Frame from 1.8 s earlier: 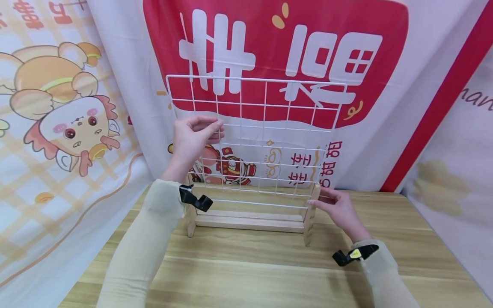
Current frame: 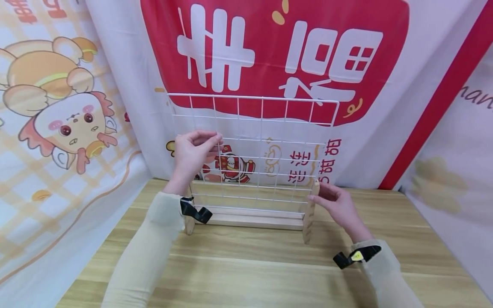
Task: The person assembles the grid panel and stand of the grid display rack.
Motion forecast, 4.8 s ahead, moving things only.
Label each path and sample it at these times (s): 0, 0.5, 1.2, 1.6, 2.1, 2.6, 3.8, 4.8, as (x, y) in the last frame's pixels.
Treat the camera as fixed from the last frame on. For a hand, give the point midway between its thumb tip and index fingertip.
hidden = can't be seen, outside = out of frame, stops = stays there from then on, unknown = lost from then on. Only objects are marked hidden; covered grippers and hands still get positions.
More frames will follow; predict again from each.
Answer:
white wire grid panel: (251, 159) (252, 160) (252, 161) (251, 161) (251, 163) (251, 164) (250, 169) (250, 169)
left hand: (216, 134) (217, 135) (196, 144) (171, 151) (178, 150) (179, 151) (179, 157) (177, 144)
right hand: (309, 187) (314, 161) (314, 162) (313, 162) (313, 162) (314, 161) (311, 168) (316, 151)

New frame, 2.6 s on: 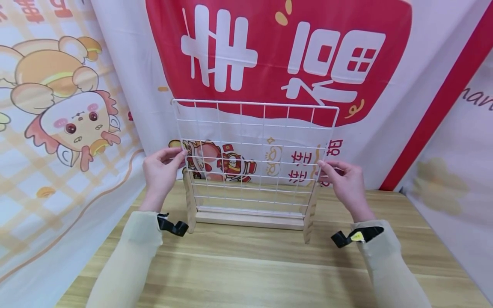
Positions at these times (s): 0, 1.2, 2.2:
right hand: (315, 162) (313, 168) (317, 152)

